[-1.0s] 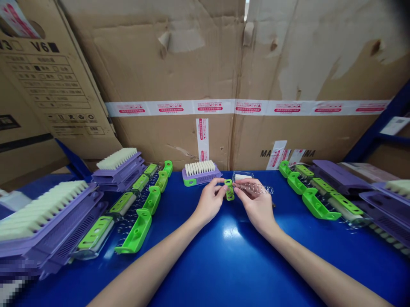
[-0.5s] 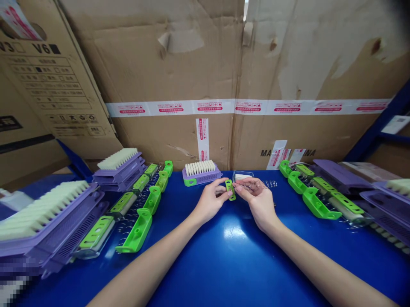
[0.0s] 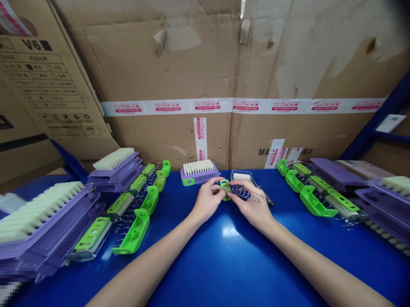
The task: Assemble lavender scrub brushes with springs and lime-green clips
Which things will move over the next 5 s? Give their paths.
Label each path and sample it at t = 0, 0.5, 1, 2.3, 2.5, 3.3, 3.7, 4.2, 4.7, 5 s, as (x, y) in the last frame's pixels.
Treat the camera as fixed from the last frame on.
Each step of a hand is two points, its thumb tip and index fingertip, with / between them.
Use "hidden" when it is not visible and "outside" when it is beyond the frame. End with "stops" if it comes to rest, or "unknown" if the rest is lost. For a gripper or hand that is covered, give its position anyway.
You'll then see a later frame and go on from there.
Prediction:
lime-green slotted plate: (225, 189) (226, 191) (228, 192) (228, 195) (227, 195) (229, 194) stops
metal coil spring: (247, 194) (243, 191) (240, 185) (239, 185) (237, 188) (250, 191) (244, 196) (250, 200) (249, 196) (244, 204)
left hand: (228, 190)/(227, 180) (227, 190)/(230, 179) (230, 196)/(232, 180) (231, 196)/(237, 184) (232, 194)/(237, 184) (230, 193)/(231, 183) (230, 193)/(231, 183) (231, 199)/(233, 184) (233, 195)/(233, 184) (235, 195)/(236, 185)
right hand: (230, 192)/(230, 185) (231, 193)/(227, 185) (230, 193)/(229, 185) (230, 195)/(230, 183) (230, 195)/(225, 186) (229, 195)/(232, 189) (232, 197)/(227, 188) (232, 198)/(232, 191) stops

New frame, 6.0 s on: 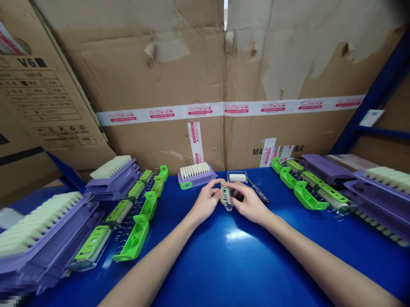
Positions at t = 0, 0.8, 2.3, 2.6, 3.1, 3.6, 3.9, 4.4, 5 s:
lime-green slotted plate: (225, 195) (226, 197) (227, 194) (228, 193) (212, 182) (214, 183) (215, 183) (223, 183) (242, 181)
metal coil spring: (227, 200) (228, 205) (235, 193) (233, 186) (192, 188) (195, 191) (197, 194) (201, 193) (229, 177)
left hand: (228, 190)/(226, 182) (230, 193)/(228, 185) (229, 192)/(226, 182) (231, 194)/(226, 181) (217, 186)/(208, 177) (220, 186)/(208, 178) (222, 185)/(210, 178) (227, 187)/(221, 182) (223, 187)/(220, 184)
right hand: (227, 196)/(221, 186) (228, 195)/(221, 191) (230, 191)/(226, 175) (230, 189)/(228, 173) (234, 184)/(227, 178) (231, 184)/(226, 187) (228, 186)/(224, 191) (228, 189)/(228, 174) (240, 177)/(244, 170)

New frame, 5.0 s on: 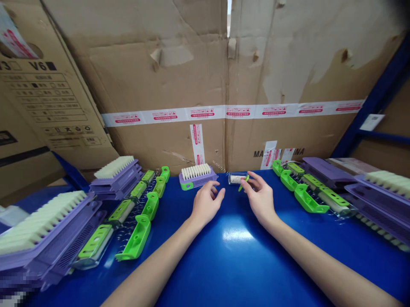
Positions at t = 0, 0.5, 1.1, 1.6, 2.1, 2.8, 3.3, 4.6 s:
lime-green slotted plate: (243, 183) (245, 184) (259, 177) (251, 178) (253, 179) (238, 196) (227, 190) (223, 186)
metal coil spring: (231, 179) (227, 175) (236, 180) (235, 186) (238, 186) (228, 189) hidden hidden
lavender scrub brush with green clip: (197, 176) (198, 176) (201, 186) (203, 183) (209, 188) (213, 188) (210, 184) (213, 186)
left hand: (224, 189)/(221, 185) (211, 185)/(203, 170) (221, 193)/(203, 181) (219, 191)/(203, 169) (228, 198)/(214, 180) (223, 198)/(215, 177) (217, 192)/(205, 172) (219, 193)/(212, 176)
right hand: (241, 179)/(245, 172) (242, 180)/(247, 173) (253, 174)/(254, 171) (248, 179)/(247, 172) (249, 179)/(248, 172) (230, 197)/(230, 179) (229, 199)/(228, 178) (226, 195)/(223, 186)

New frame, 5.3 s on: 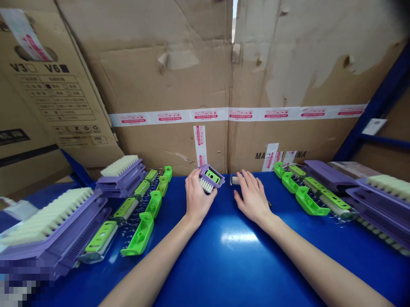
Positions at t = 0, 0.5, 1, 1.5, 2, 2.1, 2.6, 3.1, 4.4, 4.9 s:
lime-green slotted plate: (213, 177) (217, 179) (216, 178) (217, 178) (218, 179) (218, 181) (219, 181) (221, 181) hidden hidden
lavender scrub brush with green clip: (208, 179) (211, 181) (210, 180) (210, 181) (211, 183) (210, 183) (209, 183) (209, 184) (213, 189) (213, 187)
white roller with green ends: (238, 180) (238, 190) (246, 194) (246, 194) (250, 195) (248, 195) (240, 195) (232, 196) (238, 187) (235, 183)
clear plastic cover: (237, 179) (237, 189) (243, 189) (244, 189) (246, 194) (244, 197) (239, 197) hidden hidden hidden
left hand: (213, 187)/(203, 169) (214, 189)/(207, 170) (214, 189)/(206, 170) (215, 189)/(206, 170) (216, 190)/(208, 171) (216, 190)/(208, 171) (214, 191)/(211, 172) (214, 191)/(212, 172) (224, 199)/(226, 179) (224, 194)/(221, 174)
right hand: (237, 190)/(237, 174) (236, 191)/(233, 181) (243, 178)/(239, 181) (246, 177)/(241, 181) (248, 176)/(245, 184) (244, 179)/(243, 186) (249, 181)/(246, 182) (234, 194)/(234, 183) (237, 186)/(240, 176) (237, 182)/(237, 167)

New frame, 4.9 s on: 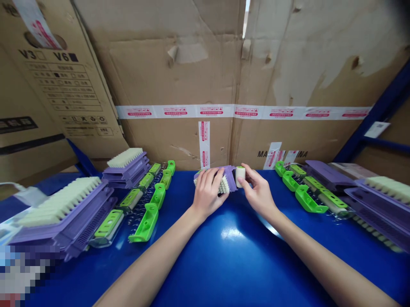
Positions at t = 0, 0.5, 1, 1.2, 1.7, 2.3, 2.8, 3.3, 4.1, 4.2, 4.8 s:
lavender scrub brush with green clip: (217, 181) (215, 179) (215, 179) (214, 179) (215, 179) (208, 177) (208, 178) (211, 181) (215, 185) stops
white roller with green ends: (240, 177) (237, 178) (241, 184) (239, 185) (240, 185) (230, 175) (230, 176) (234, 181) (240, 190) (241, 190) (242, 185)
clear plastic cover: hidden hidden hidden hidden hidden (247, 179) (246, 181) (239, 191) (242, 189) stops
left hand: (226, 189)/(225, 169) (224, 189)/(226, 170) (224, 188)/(231, 177) (224, 188)/(230, 176) (224, 189)/(230, 176) (218, 185)/(221, 169) (216, 186)/(220, 168) (220, 188)/(226, 172) (225, 194)/(234, 179) (227, 196)/(233, 179) (229, 194)/(229, 175)
right hand: (240, 178)/(240, 163) (241, 179)/(240, 168) (245, 175)/(235, 185) (243, 176)/(235, 182) (244, 175)/(236, 181) (264, 169)/(252, 169) (250, 186)/(251, 169) (241, 185)/(244, 166) (240, 184)/(246, 167) (240, 184)/(244, 168) (250, 176)/(250, 166)

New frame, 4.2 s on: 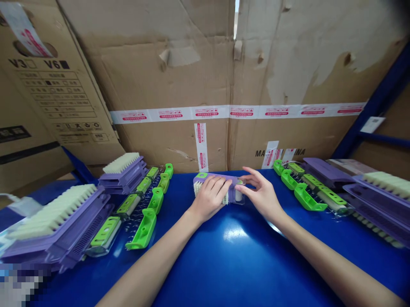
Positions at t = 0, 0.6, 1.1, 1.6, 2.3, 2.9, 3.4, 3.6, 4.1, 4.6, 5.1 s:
lavender scrub brush with green clip: (214, 188) (216, 186) (218, 183) (215, 183) (213, 181) (207, 176) (208, 176) (208, 176) (237, 182) (234, 181) (243, 180)
white roller with green ends: (239, 191) (240, 186) (236, 182) (233, 180) (230, 178) (223, 173) (226, 173) (226, 173) hidden hidden hidden
clear plastic cover: (241, 190) (240, 187) (237, 183) (234, 182) (232, 180) (226, 175) (228, 176) (228, 176) hidden hidden hidden
lavender brush housing with logo: (328, 171) (328, 171) (328, 171) (323, 169) (284, 186) (240, 205) (227, 212) (226, 212) (229, 215) stops
left hand: (225, 197)/(231, 181) (227, 195)/(226, 176) (229, 192)/(219, 175) (224, 189)/(215, 174) (220, 187)/(213, 172) (209, 181)/(190, 171) (208, 181)/(192, 172) (207, 180)/(190, 173) (199, 172)/(198, 175) stops
right hand: (237, 186)/(241, 169) (247, 177)/(247, 166) (277, 161)/(280, 152) (305, 165)/(319, 166) unknown

